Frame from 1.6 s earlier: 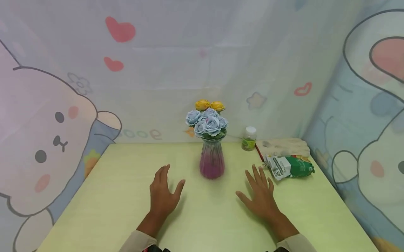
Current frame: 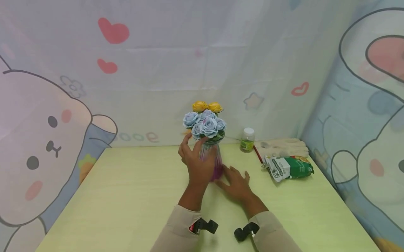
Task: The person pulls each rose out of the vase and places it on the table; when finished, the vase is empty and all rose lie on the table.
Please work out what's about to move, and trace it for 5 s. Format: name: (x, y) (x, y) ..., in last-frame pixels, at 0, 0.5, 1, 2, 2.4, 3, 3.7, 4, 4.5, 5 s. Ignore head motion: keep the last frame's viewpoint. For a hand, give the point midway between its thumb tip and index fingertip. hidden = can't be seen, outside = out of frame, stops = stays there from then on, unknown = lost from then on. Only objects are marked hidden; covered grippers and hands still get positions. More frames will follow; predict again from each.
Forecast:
light blue rose: (210, 127) (210, 132) (204, 132) (166, 133) (165, 130) (153, 137) (118, 142) (117, 144) (165, 134) (182, 144)
left hand: (211, 141) (210, 139) (206, 135) (183, 131) (195, 138) (192, 136) (164, 135) (155, 138) (177, 155) (189, 165)

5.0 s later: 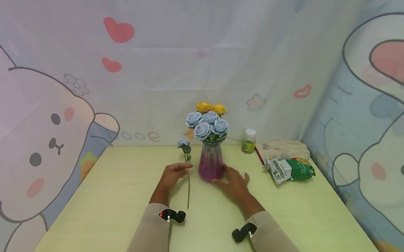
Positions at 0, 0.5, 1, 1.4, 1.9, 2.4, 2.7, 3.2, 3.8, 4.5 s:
light blue rose: (184, 143) (197, 152) stops
light blue rose: (203, 131) (203, 131) (203, 131) (203, 131) (203, 131) (203, 129) (198, 128) (184, 122) (183, 125) (179, 118)
left hand: (190, 165) (194, 170) (190, 158) (197, 142) (203, 136) (205, 135) (201, 133) (192, 125) (198, 133) (194, 131)

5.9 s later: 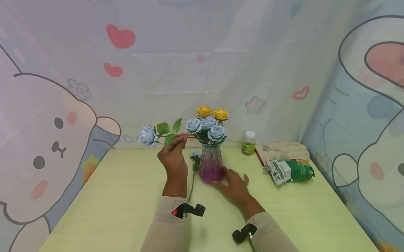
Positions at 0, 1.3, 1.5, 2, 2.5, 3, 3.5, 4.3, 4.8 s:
light blue rose: (148, 136) (169, 136) (178, 142) (184, 151) (184, 156) hidden hidden hidden hidden
light blue rose: (194, 126) (194, 126) (194, 126) (194, 126) (194, 126) (194, 126) (194, 126) (187, 119) (181, 112)
left hand: (185, 136) (179, 156) (182, 164) (184, 171) (185, 169) (189, 151) (199, 136) (194, 126) (188, 120)

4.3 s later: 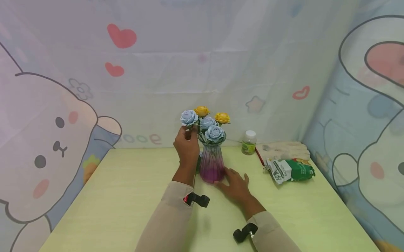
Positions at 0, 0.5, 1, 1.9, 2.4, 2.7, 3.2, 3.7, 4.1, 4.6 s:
light blue rose: (189, 118) (182, 111) (185, 108) (153, 109) (133, 121) (122, 125) (115, 137) (143, 133) (165, 139) (173, 148)
left hand: (194, 125) (188, 119) (198, 129) (185, 124) (171, 125) (163, 127) (154, 134) (167, 146) (172, 161) (176, 169)

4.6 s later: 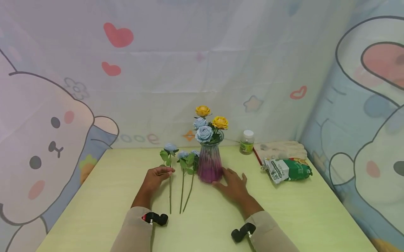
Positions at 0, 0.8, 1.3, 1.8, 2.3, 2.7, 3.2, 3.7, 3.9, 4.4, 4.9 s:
light blue rose: (204, 134) (204, 134) (204, 134) (204, 134) (204, 134) (204, 134) (204, 134) (203, 133) (200, 131) (175, 121) (173, 120)
left hand: (174, 169) (173, 172) (172, 173) (170, 169) (182, 157) (195, 148) (202, 140) (205, 138) (202, 136) (185, 122) (187, 125)

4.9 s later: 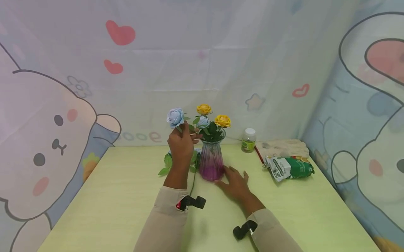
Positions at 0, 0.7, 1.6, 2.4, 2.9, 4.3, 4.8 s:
light blue rose: (175, 118) (165, 108) (151, 116) (128, 136) (123, 142) (153, 146) (157, 150)
left hand: (189, 123) (189, 127) (186, 127) (165, 131) (159, 135) (161, 164) (164, 168)

